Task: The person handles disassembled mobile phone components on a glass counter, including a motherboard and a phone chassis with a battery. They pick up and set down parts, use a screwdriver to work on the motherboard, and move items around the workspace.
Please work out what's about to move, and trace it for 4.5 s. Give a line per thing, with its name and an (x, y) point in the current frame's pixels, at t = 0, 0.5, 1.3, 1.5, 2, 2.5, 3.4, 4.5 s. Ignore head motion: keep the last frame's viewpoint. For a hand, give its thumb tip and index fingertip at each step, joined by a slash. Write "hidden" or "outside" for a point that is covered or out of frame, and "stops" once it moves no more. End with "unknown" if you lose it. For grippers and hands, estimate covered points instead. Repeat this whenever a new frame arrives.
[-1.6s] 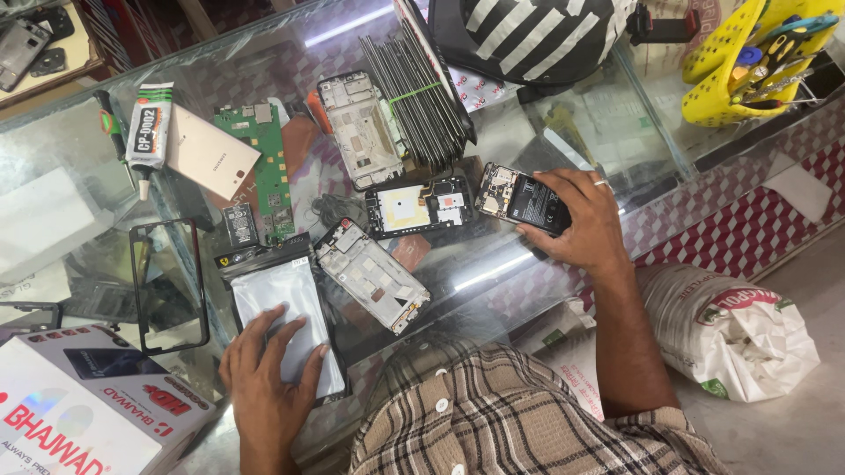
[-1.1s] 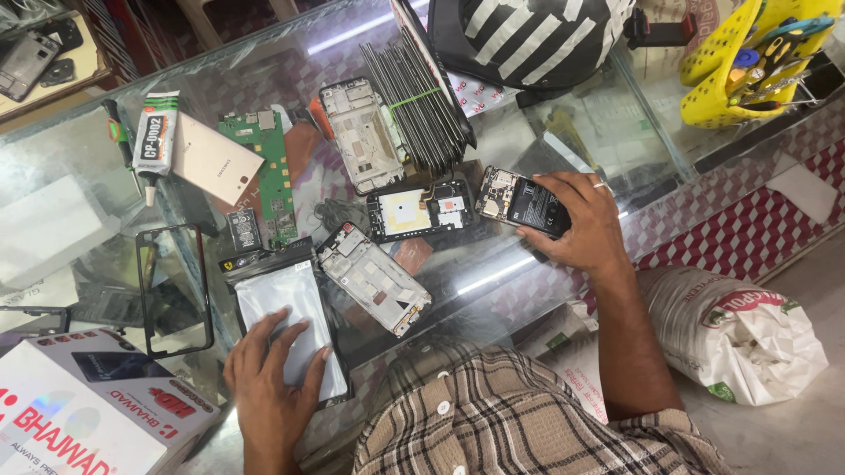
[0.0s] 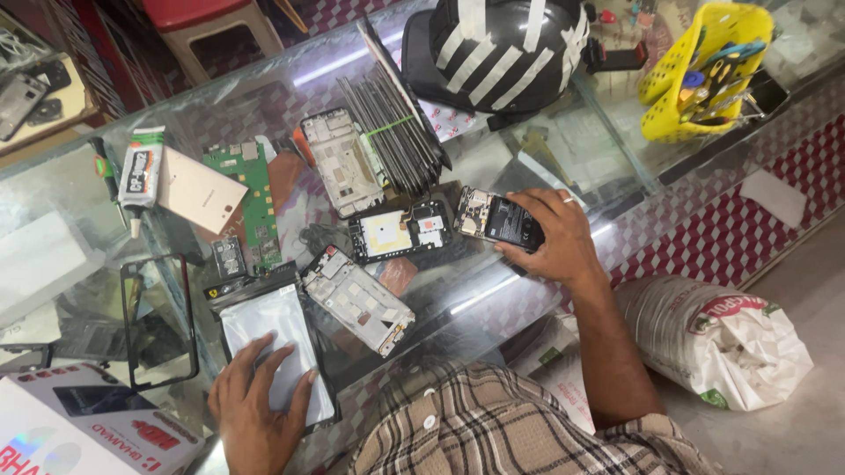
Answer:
left hand: (310, 375)/(287, 347) (311, 377)/(288, 349) (307, 373)/(284, 348) (300, 370)/(281, 349) (379, 335)/(367, 314) (510, 267)/(511, 243) (499, 248)/(483, 208) (488, 256)/(477, 204)
right hand: (498, 245)/(511, 195) (497, 247)/(510, 196) (495, 245)/(510, 197) (496, 244)/(510, 198) (503, 253)/(508, 200) (520, 253)/(516, 204) (523, 257)/(517, 205) (529, 252)/(519, 202)

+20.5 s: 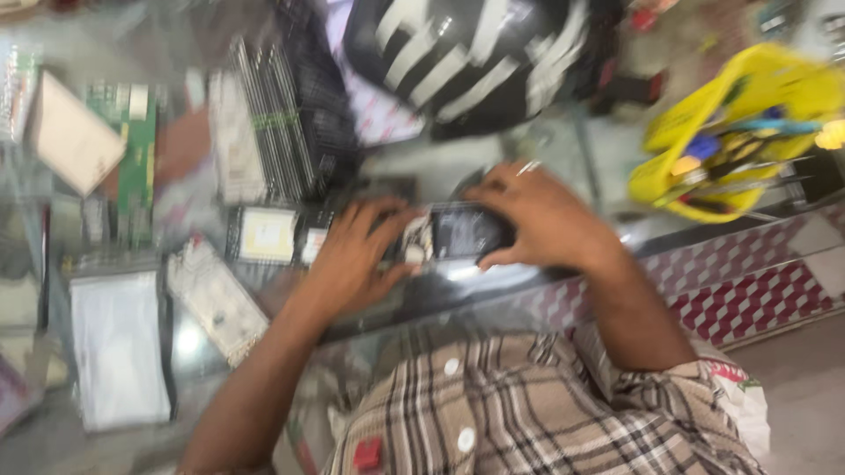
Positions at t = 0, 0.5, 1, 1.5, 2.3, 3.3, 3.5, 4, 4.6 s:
phone chassis with black battery: (453, 234) (432, 237) (407, 243) (432, 255) (428, 251) (451, 246) stops
green circuit board: (132, 156) (132, 156) (132, 156) (132, 156) hidden (410, 209) (417, 233) (399, 239) (427, 253)
clear plastic pouch with black edges: (119, 340) (119, 340) (119, 340) (156, 319) (151, 350) stops
left hand: (413, 278)/(417, 218) (398, 275)/(402, 218) (369, 270)/(362, 229) (234, 302)/(175, 298) (146, 210)/(143, 205) (394, 250)/(387, 208) (421, 273)/(404, 200) (413, 268)/(368, 172) (436, 276)/(391, 180)
right hand: (487, 274)/(467, 195) (485, 269)/(466, 193) (484, 288)/(458, 201) (474, 296)/(458, 228) (469, 298)/(448, 236) (478, 176)/(471, 124) (472, 180)/(463, 151) (468, 184)/(461, 148) (489, 195)/(479, 148)

